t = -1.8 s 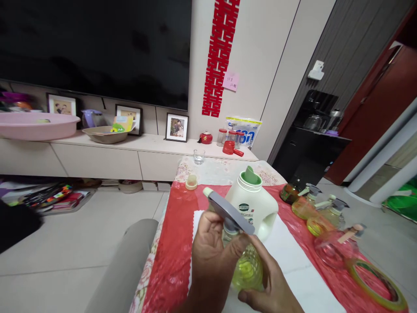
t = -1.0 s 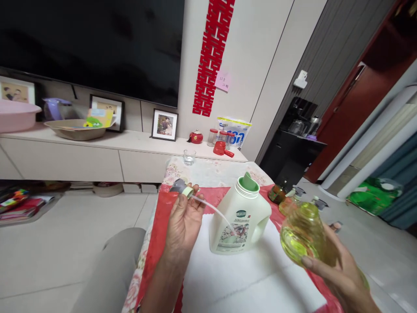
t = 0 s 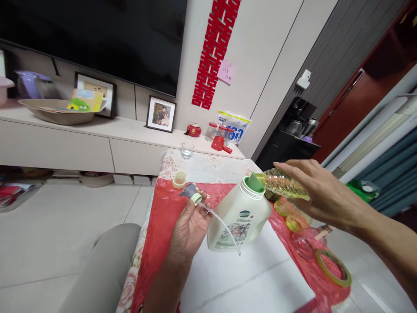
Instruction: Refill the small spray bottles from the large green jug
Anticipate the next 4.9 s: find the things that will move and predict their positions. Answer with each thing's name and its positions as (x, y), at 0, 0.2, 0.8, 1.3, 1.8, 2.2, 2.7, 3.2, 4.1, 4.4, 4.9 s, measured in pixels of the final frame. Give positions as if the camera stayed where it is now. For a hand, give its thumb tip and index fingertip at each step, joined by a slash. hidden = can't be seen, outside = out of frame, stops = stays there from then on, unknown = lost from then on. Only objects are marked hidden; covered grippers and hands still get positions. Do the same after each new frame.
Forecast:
yellow spray bottle: (284, 183) (283, 182) (283, 170) (290, 166) (302, 250) (277, 268) (243, 250) (239, 247) (247, 254) (248, 245) (253, 249)
grey and green spray head with tube: (193, 194) (193, 194) (194, 196) (193, 196) (187, 196) (190, 196) (199, 203) (202, 202) (198, 202) (198, 203) (204, 204)
left hand: (194, 197)/(198, 192) (195, 197)/(198, 194) (196, 199)/(199, 194) (196, 199)/(198, 193) (190, 197)/(193, 189) (196, 197)/(195, 194) (207, 214)/(210, 200) (209, 216)/(212, 202) (207, 218)/(212, 205) (208, 217)/(212, 205) (212, 219)/(217, 207)
right hand: (293, 190)/(275, 166) (299, 186)/(272, 165) (298, 174)/(268, 164) (297, 174)/(269, 164) (299, 258)/(296, 215) (282, 288)/(283, 244) (244, 269)/(249, 229) (240, 265)/(244, 226) (267, 275)/(286, 227) (281, 268)/(275, 234) (283, 265)/(276, 226)

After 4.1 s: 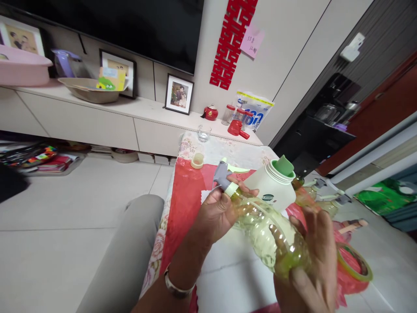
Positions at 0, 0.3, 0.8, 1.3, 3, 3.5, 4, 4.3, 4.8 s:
yellow spray bottle: (270, 233) (272, 225) (275, 230) (274, 236) (215, 169) stops
grey and green spray head with tube: (224, 178) (224, 179) (229, 181) (229, 181) (222, 146) stops
pink spray bottle: (338, 233) (338, 233) (338, 233) (338, 233) (338, 233) (338, 233) (344, 240) (344, 237) (352, 272)
grey and pink spray head with tube: (352, 226) (352, 226) (352, 226) (352, 226) (352, 226) (352, 226) (357, 226) (355, 224) (406, 252)
left hand: (232, 194)/(237, 184) (233, 194)/(237, 183) (238, 196)/(241, 185) (239, 197)/(241, 186) (223, 157)/(225, 151) (223, 168)/(214, 151) (221, 175)/(212, 155) (219, 189)/(212, 168) (252, 237)/(259, 225)
right hand: (296, 255)/(318, 214) (310, 251)/(306, 219) (315, 249)/(302, 212) (315, 254)/(296, 216) unknown

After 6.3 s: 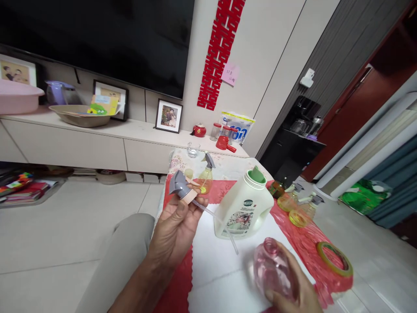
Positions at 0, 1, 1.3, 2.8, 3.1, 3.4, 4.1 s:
pink spray bottle: (274, 271) (284, 177) (280, 174) (281, 170) (299, 217) (269, 262) (241, 259)
grey and pink spray head with tube: (183, 187) (205, 211) (205, 211) (204, 210) (190, 202) (181, 199) (208, 217)
left hand: (189, 198)/(191, 190) (211, 223)/(211, 212) (210, 224)/(210, 210) (208, 223)/(209, 213) (196, 208)/(195, 203) (186, 204)/(187, 198) (218, 228)/(220, 219)
right hand: (269, 284)/(275, 243) (288, 185)/(280, 160) (290, 180)/(277, 159) (294, 176)/(277, 156) (287, 227)/(293, 193) (267, 274)/(270, 235) (239, 272)/(247, 235)

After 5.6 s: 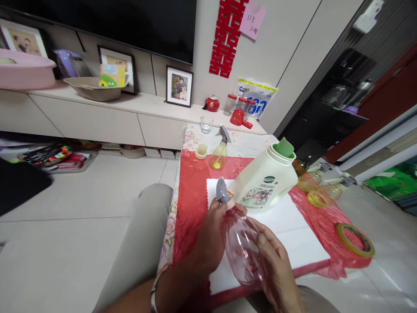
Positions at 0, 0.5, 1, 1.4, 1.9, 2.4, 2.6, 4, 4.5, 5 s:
pink spray bottle: (244, 248) (245, 255) (235, 234) (239, 232) (241, 235) (240, 233) (241, 235) hidden (238, 158) (238, 158)
grey and pink spray head with tube: (223, 192) (214, 195) (203, 184) (203, 185) (209, 186) (210, 184) (210, 185) hidden (246, 140) (246, 140)
left hand: (227, 203)/(235, 205) (224, 205)/(236, 218) (217, 189)/(225, 202) (218, 191)/(226, 201) (221, 191)/(229, 203) (222, 190)/(234, 202) (221, 190)/(235, 203) unknown
right hand: (257, 235)/(247, 220) (253, 234)/(241, 224) (230, 252)/(262, 227) (253, 250)/(266, 220) (259, 241)/(261, 217) (264, 244)/(247, 226) (244, 257)/(257, 227) unknown

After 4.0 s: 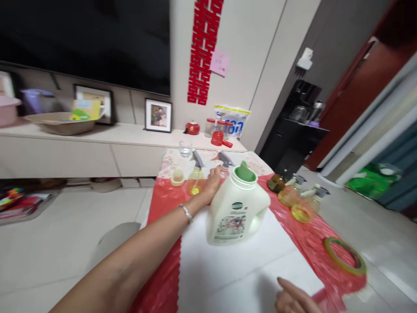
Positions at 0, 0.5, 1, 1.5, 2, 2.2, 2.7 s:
round yellow spray bottle with grey trigger: (305, 209) (305, 209) (307, 210) (295, 263) outside outside outside

